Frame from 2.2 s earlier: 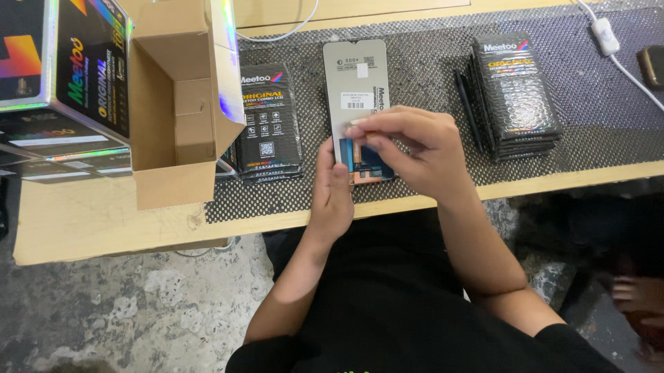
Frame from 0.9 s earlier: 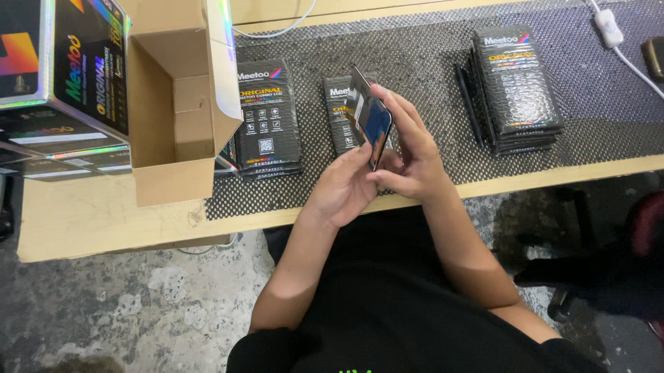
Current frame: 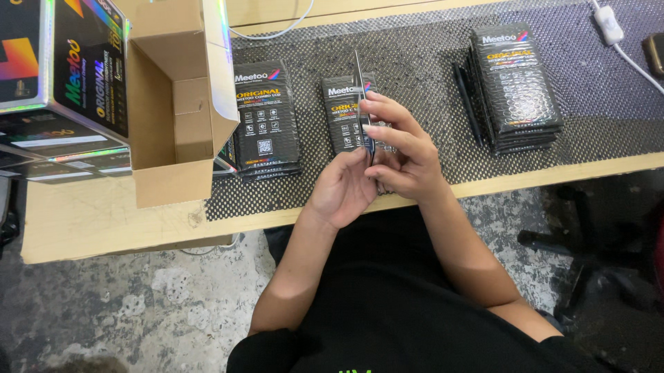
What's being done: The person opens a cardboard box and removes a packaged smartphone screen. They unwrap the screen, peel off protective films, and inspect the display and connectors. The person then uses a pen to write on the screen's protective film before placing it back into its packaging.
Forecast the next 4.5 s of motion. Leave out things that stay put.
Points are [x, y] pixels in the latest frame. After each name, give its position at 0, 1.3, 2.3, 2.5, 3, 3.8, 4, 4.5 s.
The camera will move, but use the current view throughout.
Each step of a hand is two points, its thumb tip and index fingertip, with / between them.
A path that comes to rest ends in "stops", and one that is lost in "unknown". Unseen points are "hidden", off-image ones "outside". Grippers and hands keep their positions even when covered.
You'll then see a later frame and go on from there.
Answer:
smartphone screen with flex cable: [365, 116] [362, 122] [380, 158] [378, 170] [383, 175] [375, 180] [375, 181] [386, 196]
left hand: [360, 138]/[378, 150] [364, 170]/[366, 169] [363, 147]/[365, 135] [362, 141]/[367, 123] [362, 143]/[367, 122] [360, 146]/[364, 123] stops
right hand: [366, 176]/[365, 129] [363, 135]/[372, 54] [394, 214]/[389, 200] [386, 230]/[383, 213] [392, 238]/[383, 196] [379, 257]/[378, 192] [381, 259]/[381, 188] [404, 286]/[380, 189]

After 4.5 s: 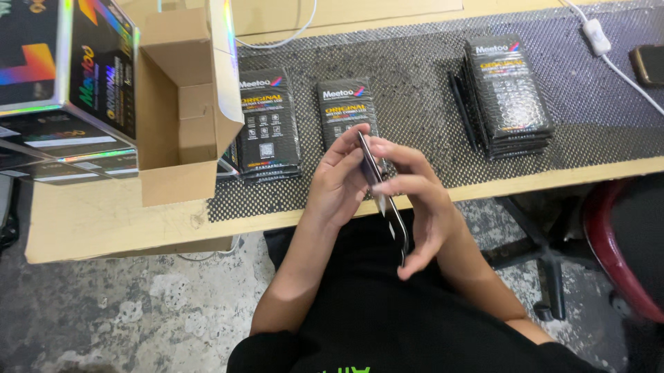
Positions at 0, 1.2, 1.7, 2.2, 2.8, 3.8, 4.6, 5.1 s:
smartphone screen with flex cable: [384, 197] [387, 175] [390, 174] [402, 200] [378, 198] [424, 112] [389, 120] [392, 130]
clear printed protective film: hidden hidden hidden hidden [378, 198] hidden [389, 120] [392, 130]
left hand: [362, 153]/[365, 127] [390, 139]/[379, 114] [416, 205]/[386, 168] [429, 241]/[403, 208] [345, 120]/[359, 127] [365, 165]/[372, 142] [350, 170]/[347, 169] [337, 165]/[340, 158]
right hand: [400, 281]/[377, 188] [394, 226]/[389, 138] [382, 232]/[379, 155] [389, 226]/[394, 158] [409, 206]/[394, 180] [431, 135]/[440, 92] [453, 123]/[451, 101] [467, 125]/[465, 115]

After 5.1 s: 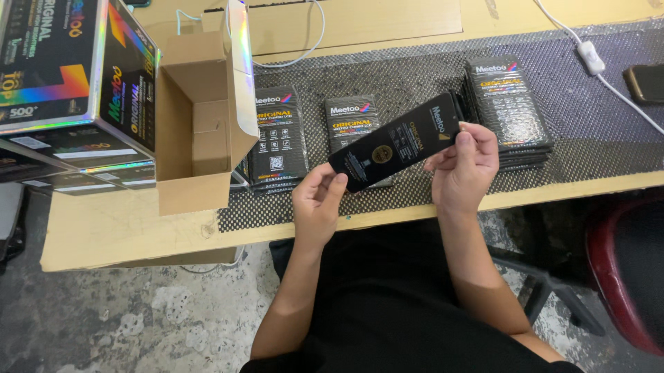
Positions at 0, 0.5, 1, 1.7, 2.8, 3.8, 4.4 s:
smartphone screen with flex cable: [395, 143] [400, 145] [393, 144] [399, 140] [379, 119] [372, 125] [374, 126]
clear printed protective film: [395, 143] [400, 145] [388, 146] [351, 220] [377, 176] [371, 184] [373, 182]
left hand: [341, 176]/[344, 169] [355, 185]/[353, 173] [354, 182]/[351, 168] [349, 182]/[348, 180] [309, 148]/[305, 124] [312, 155]/[300, 129] [314, 157]/[300, 127]
right hand: [467, 138]/[465, 129] [470, 132]/[470, 133] [404, 147]/[406, 152] [361, 278]/[367, 284] [441, 182]/[437, 181] stops

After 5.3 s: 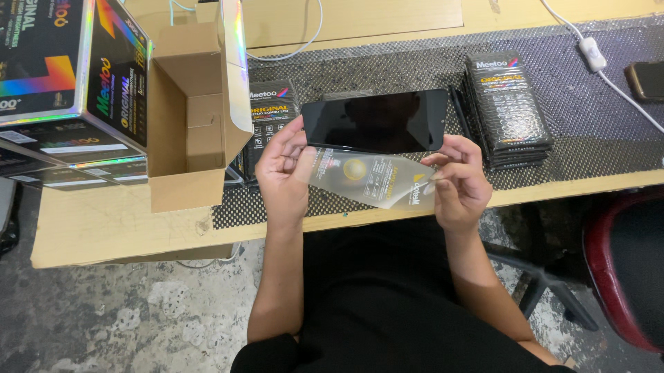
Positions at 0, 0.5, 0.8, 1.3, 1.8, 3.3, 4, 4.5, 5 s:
smartphone screen with flex cable: [375, 122] [375, 127] [379, 140] [380, 153] [379, 158] [384, 168] [375, 171] [374, 172] [389, 190]
clear printed protective film: [370, 178] [376, 172] [380, 140] [380, 153] [379, 158] [384, 143] [376, 150] [375, 151] [395, 154]
left hand: [306, 152]/[295, 127] [319, 153]/[307, 117] [321, 159]/[318, 120] [317, 164]/[320, 126] [317, 163]/[321, 130] [318, 146]/[319, 142] [309, 151]/[311, 144] [308, 152]/[310, 145] [328, 165]/[328, 157]
right hand: [441, 178]/[437, 177] [450, 164]/[443, 166] [455, 156]/[453, 144] [447, 169]/[449, 164] [446, 171]/[445, 172] [460, 132]/[460, 136] [448, 138]/[448, 142] [447, 137]/[446, 141] [461, 117]/[465, 123]

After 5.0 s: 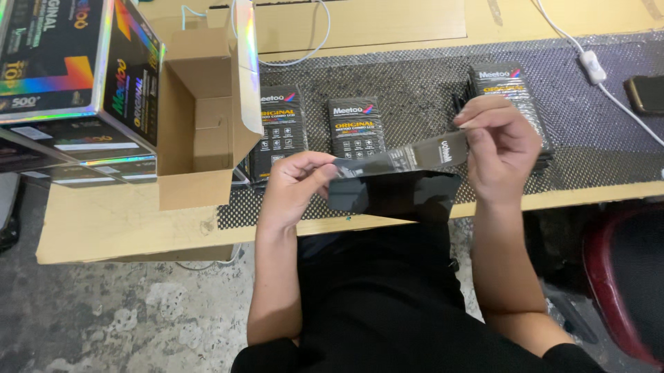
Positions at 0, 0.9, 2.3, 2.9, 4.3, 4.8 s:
smartphone screen with flex cable: [392, 194] [380, 170] [364, 119] [363, 127] [387, 138] [406, 127]
clear printed protective film: [399, 159] [380, 168] [364, 119] [363, 127] [387, 138] [406, 127]
left hand: [332, 168]/[333, 160] [319, 154]/[319, 147] [331, 171]/[310, 147] [367, 183]/[352, 155] [377, 192]/[371, 162] [382, 190]/[367, 147]
right hand: [465, 123]/[469, 130] [467, 217]/[466, 219] [420, 149]/[427, 108] [372, 178]/[370, 148] [414, 159]/[387, 144] [396, 167]/[394, 146]

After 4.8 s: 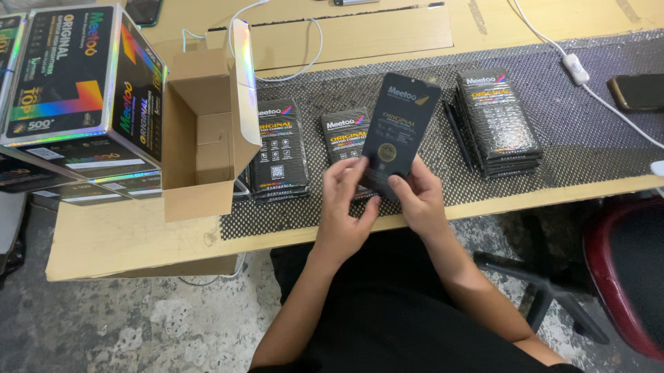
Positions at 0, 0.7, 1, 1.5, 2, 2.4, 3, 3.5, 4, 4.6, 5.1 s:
smartphone screen with flex cable: [398, 136] [348, 145] [345, 148] [346, 150] [360, 150] [354, 155] stops
black pen: [455, 135] [455, 135] [455, 135] [455, 135] [455, 135] [443, 123] [425, 107] [487, 135] [510, 116] [443, 50] [399, 115]
left hand: [378, 197]/[361, 156] [343, 192]/[335, 153] [341, 189]/[334, 150] [342, 189]/[335, 149] [362, 187]/[344, 146] [353, 180]/[337, 149] [354, 188]/[352, 160] [357, 190]/[352, 167] [359, 189]/[351, 167] [353, 189]/[352, 171] [354, 189]/[354, 172]
right hand: [391, 175]/[387, 154] [353, 210]/[381, 156] [360, 206]/[361, 170] [362, 205]/[356, 180] [428, 157]/[426, 132] [434, 137]/[426, 108] [430, 121]/[419, 96] [521, 128]/[549, 91] [562, 114]/[590, 67] [463, 44]/[479, 34] [371, 124]/[368, 122]

